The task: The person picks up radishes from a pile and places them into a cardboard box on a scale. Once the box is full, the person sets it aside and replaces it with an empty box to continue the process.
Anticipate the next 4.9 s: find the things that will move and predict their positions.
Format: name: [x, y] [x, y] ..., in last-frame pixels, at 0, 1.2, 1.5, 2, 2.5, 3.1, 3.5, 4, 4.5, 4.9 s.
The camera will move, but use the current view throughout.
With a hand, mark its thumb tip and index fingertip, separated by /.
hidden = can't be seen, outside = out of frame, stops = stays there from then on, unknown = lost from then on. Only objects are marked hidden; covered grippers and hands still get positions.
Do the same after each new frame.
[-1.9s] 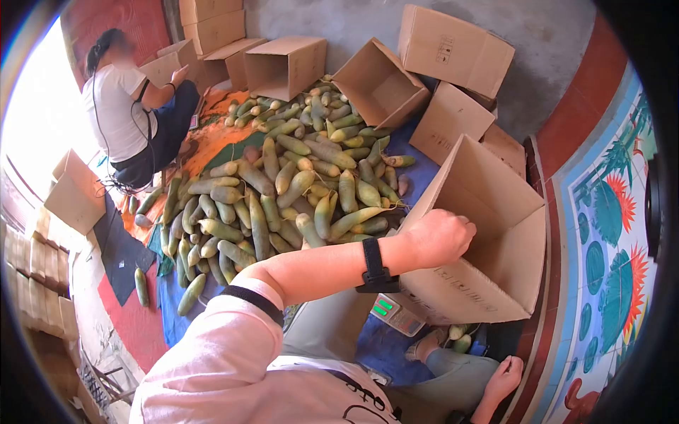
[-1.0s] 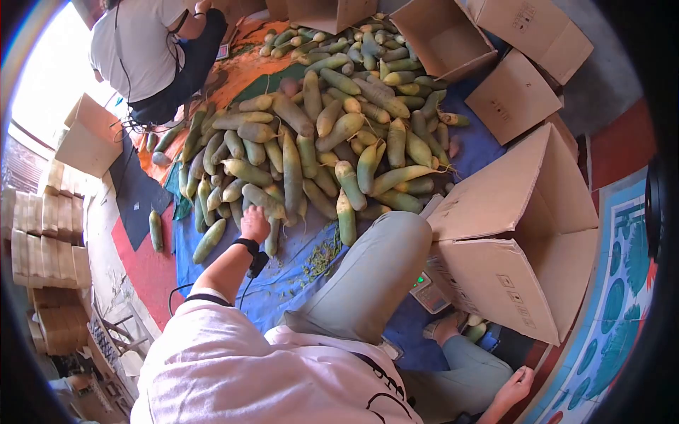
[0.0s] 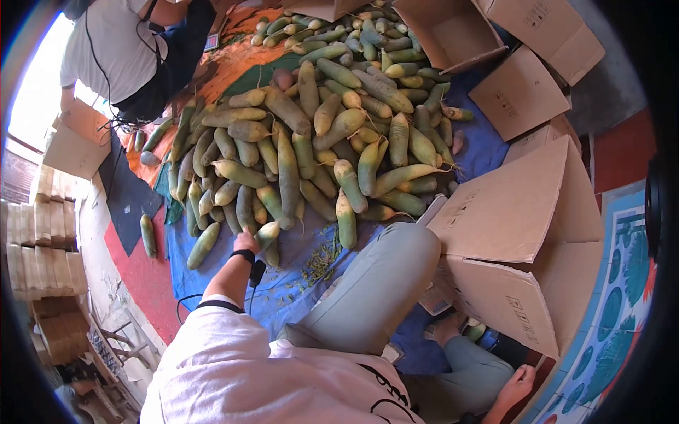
green radish with pale tip: [265, 235] [272, 241] [404, 194] [572, 286] hidden hidden hidden hidden hidden hidden
slender grey-green radish: [272, 253] [272, 253] [272, 253] [272, 253] [272, 253] [272, 253] [272, 253] [272, 253] [275, 237] [296, 245]
left hand: [254, 241]/[248, 232] [273, 229]/[273, 224] [357, 181]/[371, 153] [604, 239]/[579, 263] [538, 290]/[527, 280] [493, 190]/[494, 179] [304, 206]/[301, 205] [273, 249]/[269, 243] [288, 261]/[282, 251] [298, 257]/[297, 256]
right hand: [525, 368]/[526, 368] [525, 371]/[524, 373] [524, 372]/[524, 374] [523, 379]/[522, 381] [523, 380]/[522, 381] [523, 380]/[522, 381] [522, 379]/[522, 379] [524, 373]/[524, 373] [523, 374]/[524, 374] [526, 365]/[526, 366]

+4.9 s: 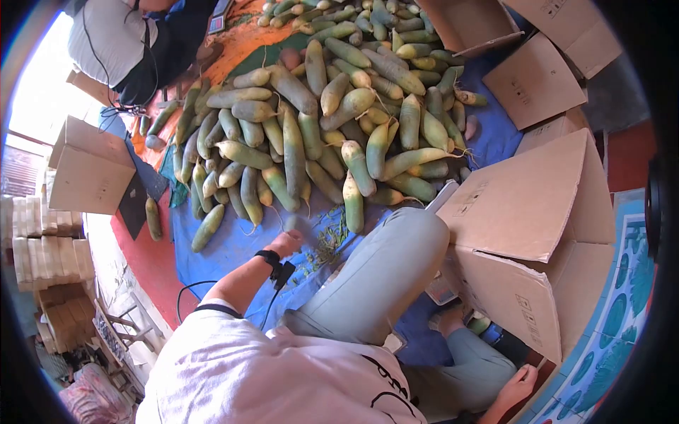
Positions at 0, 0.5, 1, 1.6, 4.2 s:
slender grey-green radish: [299, 229] [409, 189] [582, 282] hidden hidden
left hand: [303, 240]/[302, 239] [385, 234]/[393, 216] [559, 277]/[571, 279] [461, 307]/[495, 282] [390, 253]/[385, 208]

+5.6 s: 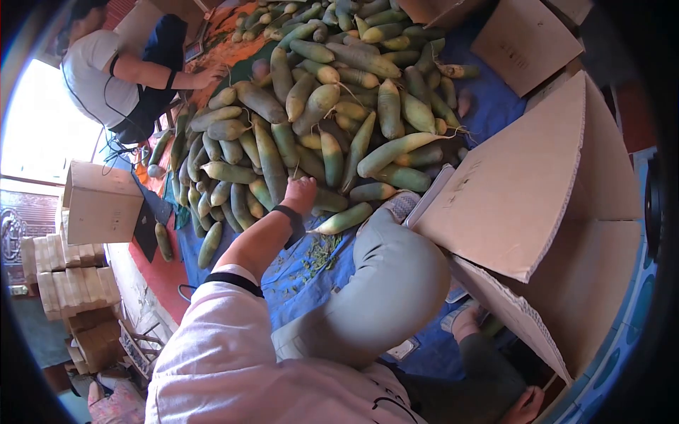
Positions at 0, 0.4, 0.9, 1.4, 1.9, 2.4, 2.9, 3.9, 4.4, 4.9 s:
plump green radish with yellowish tip: [328, 199] [321, 215] [318, 228] hidden hidden hidden hidden hidden hidden hidden
green radish with tapered cream end: [345, 219] [345, 219] [345, 219] [345, 219] [345, 219] [345, 219] [345, 219] [349, 216] [530, 219] [607, 295]
left hand: [309, 196]/[308, 188] [310, 234]/[301, 231] [316, 207]/[309, 223] unknown
right hand: [534, 386]/[532, 387] [532, 393]/[531, 391] [530, 396]/[530, 396] [529, 400]/[530, 399] [529, 402]/[529, 401] [528, 399]/[529, 398] [530, 395]/[528, 394] [530, 394]/[530, 394] [528, 400]/[528, 400] [528, 401]/[528, 401]

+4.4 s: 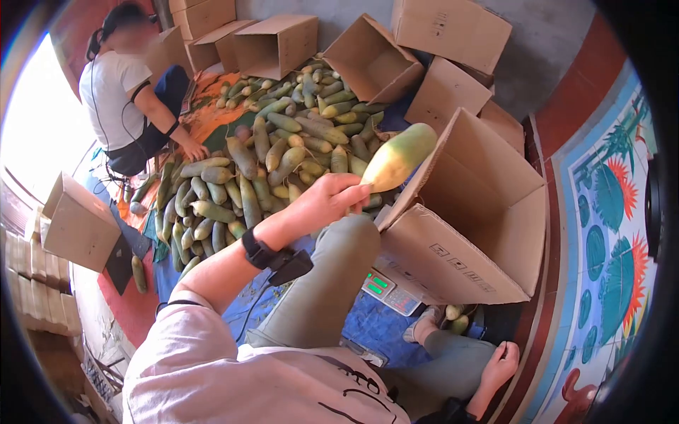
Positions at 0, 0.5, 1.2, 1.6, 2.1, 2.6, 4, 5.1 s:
green radish with tapered cream end: [399, 158] [471, 185] hidden hidden hidden hidden hidden hidden
left hand: [371, 189]/[362, 209] [462, 191]/[444, 218] [456, 224]/[435, 226] [410, 182]/[399, 198] [350, 201]/[346, 195] unknown
right hand: [505, 345]/[506, 346] [507, 345]/[507, 347] [506, 348]/[507, 350] [506, 348]/[507, 350] [505, 344]/[506, 346] [506, 345]/[507, 345] [505, 341]/[507, 342] [499, 328]/[502, 335]

